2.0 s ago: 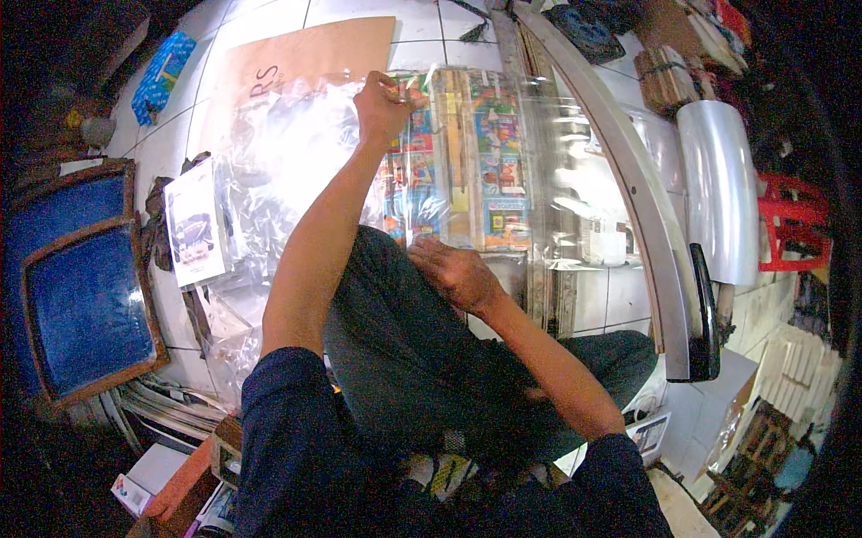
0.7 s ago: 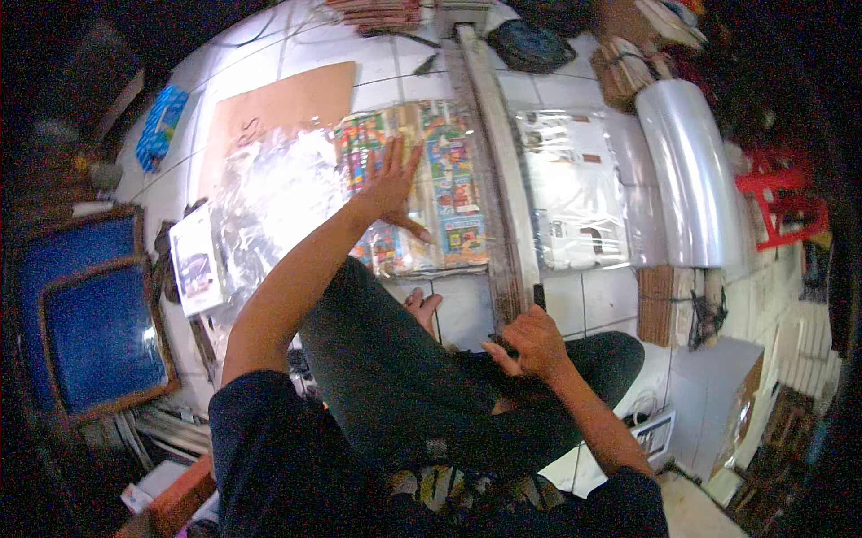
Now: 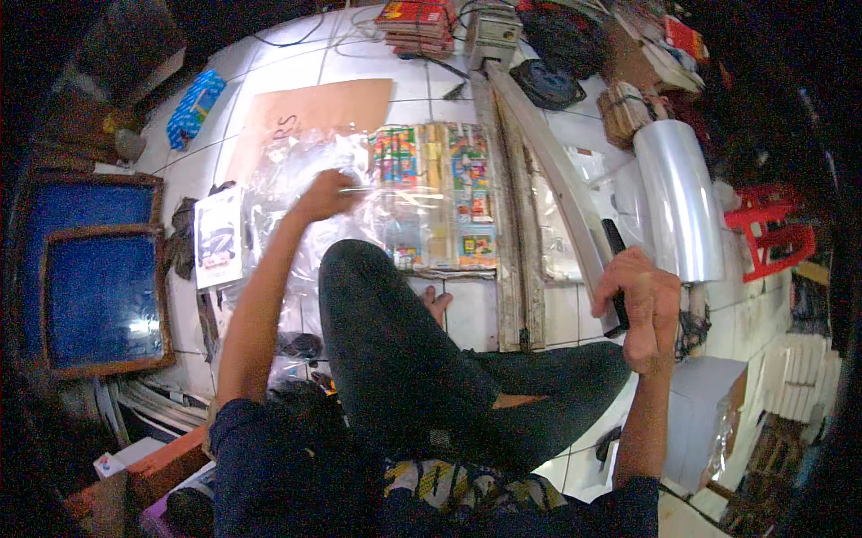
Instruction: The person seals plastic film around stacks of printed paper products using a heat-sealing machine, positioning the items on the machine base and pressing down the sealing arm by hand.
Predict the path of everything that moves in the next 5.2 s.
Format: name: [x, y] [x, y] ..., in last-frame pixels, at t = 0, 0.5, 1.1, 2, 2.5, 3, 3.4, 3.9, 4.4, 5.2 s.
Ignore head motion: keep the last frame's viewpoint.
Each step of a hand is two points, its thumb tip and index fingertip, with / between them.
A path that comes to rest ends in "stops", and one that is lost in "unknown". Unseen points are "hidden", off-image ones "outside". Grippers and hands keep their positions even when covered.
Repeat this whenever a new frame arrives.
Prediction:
bunch of crumpled clear plastic: [299, 175] [319, 186] [319, 193] [463, 405] [453, 390] [596, 435] [723, 440] [711, 418] hidden hidden
clear plastic film sheet: [384, 204] [324, 193] hidden hidden hidden hidden hidden hidden hidden hidden
left hand: [354, 211]/[353, 195] [322, 251]/[307, 187] [304, 224]/[310, 202] [363, 175]/[327, 150] [334, 247]/[305, 233] [477, 318]/[492, 282] [547, 341]/[552, 315] [466, 300]/[471, 284] [482, 183]/[485, 178] [475, 183]/[472, 180]
right hand: [624, 284]/[607, 300] [684, 318]/[658, 321] [578, 357]/[556, 376] [490, 378]/[498, 340] [489, 386]/[502, 348] [509, 412]/[519, 353] [713, 448]/[741, 451] [691, 402]/[701, 389] [740, 372]/[738, 366] [560, 293]/[561, 271]

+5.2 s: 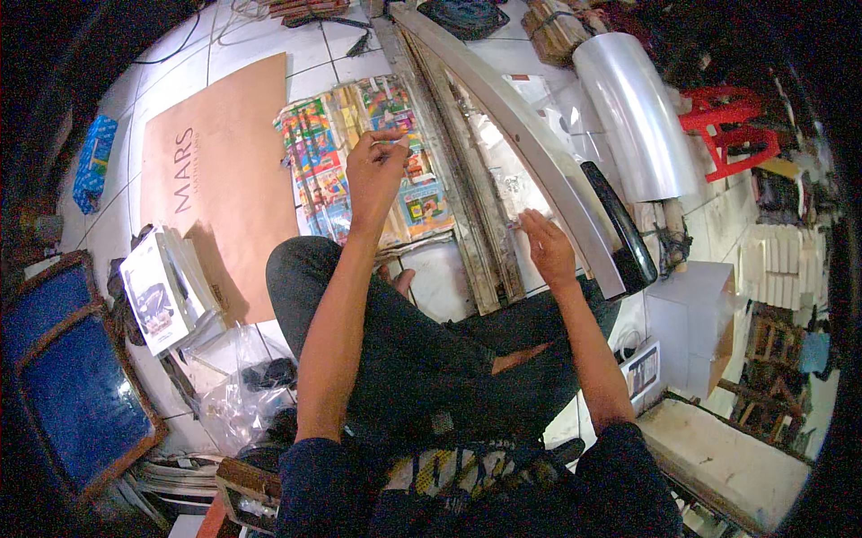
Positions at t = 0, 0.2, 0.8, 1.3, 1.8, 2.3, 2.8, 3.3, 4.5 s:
heat sealer arm with black handle: [541, 148] [541, 148] [541, 148] [541, 148] [541, 148] [541, 148] [541, 148] [541, 148] [507, 145]
clear plastic film sheet: [528, 161] [528, 161] [542, 152] [500, 164] [438, 162] [381, 170] [383, 172] [372, 171] [359, 167]
left hand: [405, 141]/[400, 138] [416, 146]/[409, 142] [507, 116]/[533, 140] [447, 71]/[456, 76] [362, 93]/[356, 94] [314, 114]/[299, 110] [377, 172]/[370, 113] [370, 217]/[352, 119] [326, 237]/[319, 141]
right hand: [526, 233]/[522, 211] [528, 226]/[526, 206] [559, 235]/[562, 216] [530, 226]/[530, 206] [423, 262]/[412, 251] [363, 281]/[347, 261] [359, 274]/[343, 263] [523, 154]/[517, 148] [535, 321]/[553, 303]

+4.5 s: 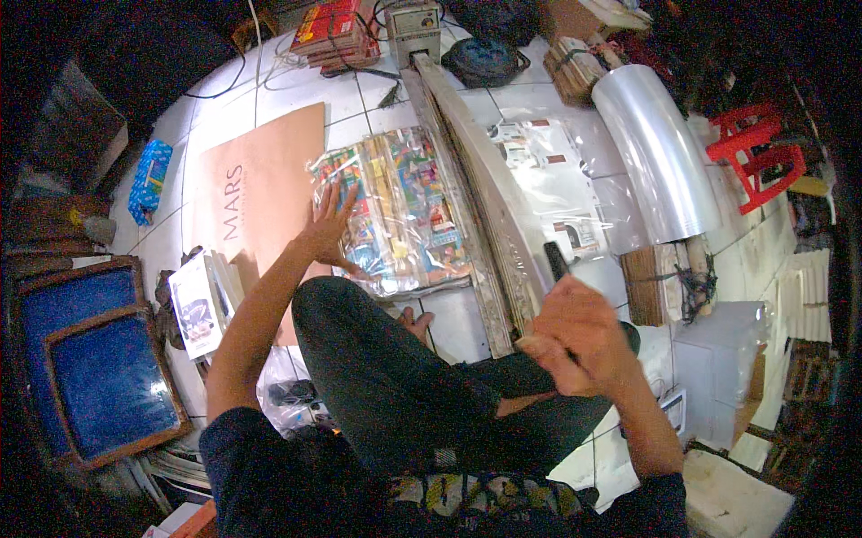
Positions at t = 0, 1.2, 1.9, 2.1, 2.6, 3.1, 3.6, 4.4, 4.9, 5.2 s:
clear plastic film sheet: [393, 213] [595, 419] [709, 384] [719, 370] [617, 388] [579, 394] [573, 396] [570, 433] [594, 406] [563, 410]
right hand: [519, 363]/[540, 346] [797, 325]/[799, 245] [802, 373]/[787, 355] [799, 379]/[787, 358] [721, 348]/[707, 347] [593, 448]/[631, 427] [583, 441]/[593, 426] [603, 472]/[603, 464] [635, 438]/[621, 440] [595, 440]/[583, 447]

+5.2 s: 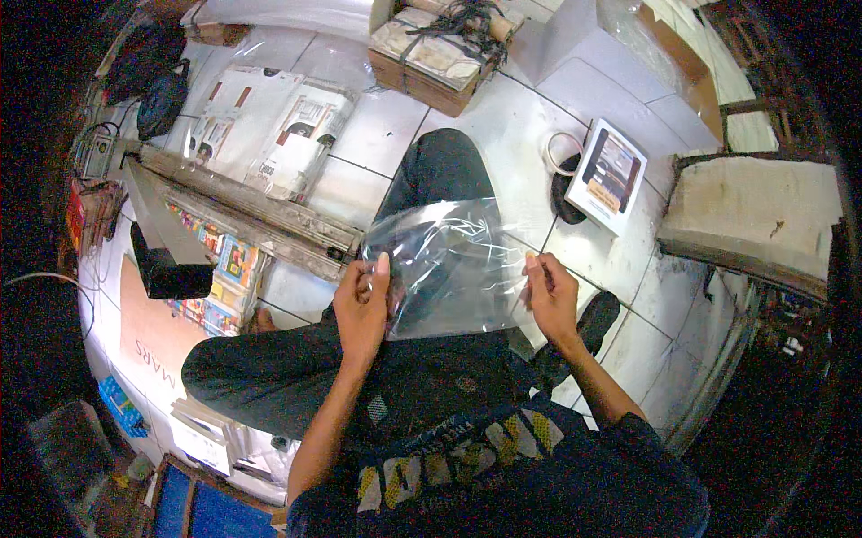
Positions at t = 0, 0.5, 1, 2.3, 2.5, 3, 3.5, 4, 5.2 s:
tied bundle of brown books: [434, 56] [434, 56] [434, 56] [445, 49] [449, 48] [455, 36] [447, 38] stops
clear plastic film sheet: [451, 269] [460, 280] [457, 267] [455, 271] [455, 270] [456, 264] [456, 266] [455, 274] [724, 74]
left hand: [385, 263]/[384, 280] [421, 250]/[410, 258] [397, 249]/[388, 258] [414, 258]/[409, 255] [415, 259]/[410, 256] [410, 250]/[408, 251] [414, 273]/[401, 288] [387, 272]/[377, 286] [342, 260]/[336, 259]
right hand: [529, 262]/[526, 276] [530, 278]/[525, 273] [508, 177]/[538, 160] [449, 82]/[504, 41] [445, 81]/[503, 41] [448, 77]/[511, 42] [554, 171]/[538, 192] [530, 260]/[524, 280] [763, 93]/[763, 83]

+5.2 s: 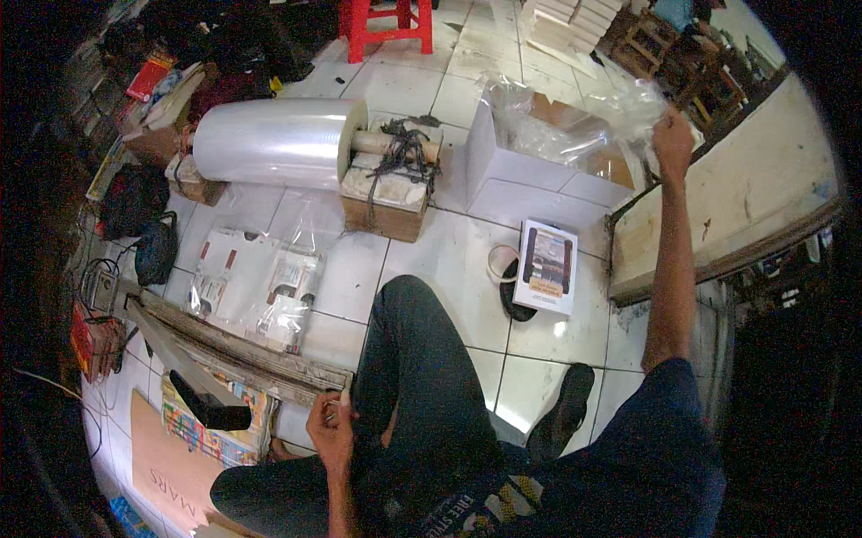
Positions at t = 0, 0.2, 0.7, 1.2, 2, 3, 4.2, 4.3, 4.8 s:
clear plastic film sheet: [622, 118] [562, 139] hidden hidden hidden hidden hidden hidden hidden
clear plastic film sheet: hidden hidden [250, 291] [250, 291] [251, 340] [231, 391] [224, 394] stops
left hand: [343, 395]/[339, 394] [338, 395]/[333, 397] [361, 389]/[355, 394] [324, 391]/[332, 388] [210, 340]/[211, 336] [222, 385]/[182, 371] [265, 420]/[200, 379] stops
right hand: [659, 113]/[658, 101] [613, 87]/[619, 79] [503, 121]/[512, 97] [304, 307]/[287, 306] [312, 387]/[292, 379] [305, 444]/[285, 448] [394, 151]/[413, 119] [385, 147]/[407, 115] [378, 158]/[406, 127]

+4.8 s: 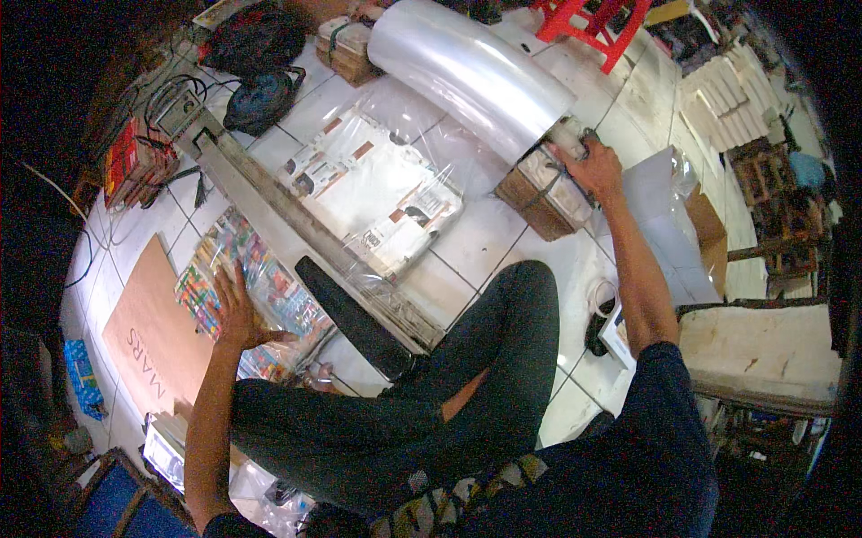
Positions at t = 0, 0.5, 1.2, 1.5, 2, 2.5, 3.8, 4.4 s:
heat sealer arm with black handle: [287, 249] [287, 249] [287, 249] [287, 249] [287, 249] [298, 243] [302, 220] [336, 160]
clear plastic film sheet: [259, 289] [260, 292] [262, 287] [262, 289] [266, 294] [263, 294] [324, 387] [253, 505]
left hand: [287, 338]/[235, 263] [296, 334]/[238, 261] [292, 345]/[229, 276] [289, 332]/[235, 262] [296, 333]/[235, 265] [302, 327]/[237, 261] [299, 377]/[307, 364] [230, 478]/[218, 461]
right hand: [554, 147]/[584, 135] [538, 138]/[547, 125] [508, 116]/[556, 66] [503, 133]/[519, 76] [453, 145]/[459, 125] [363, 390]/[394, 368] [347, 372]/[365, 356] [499, 306]/[506, 296]

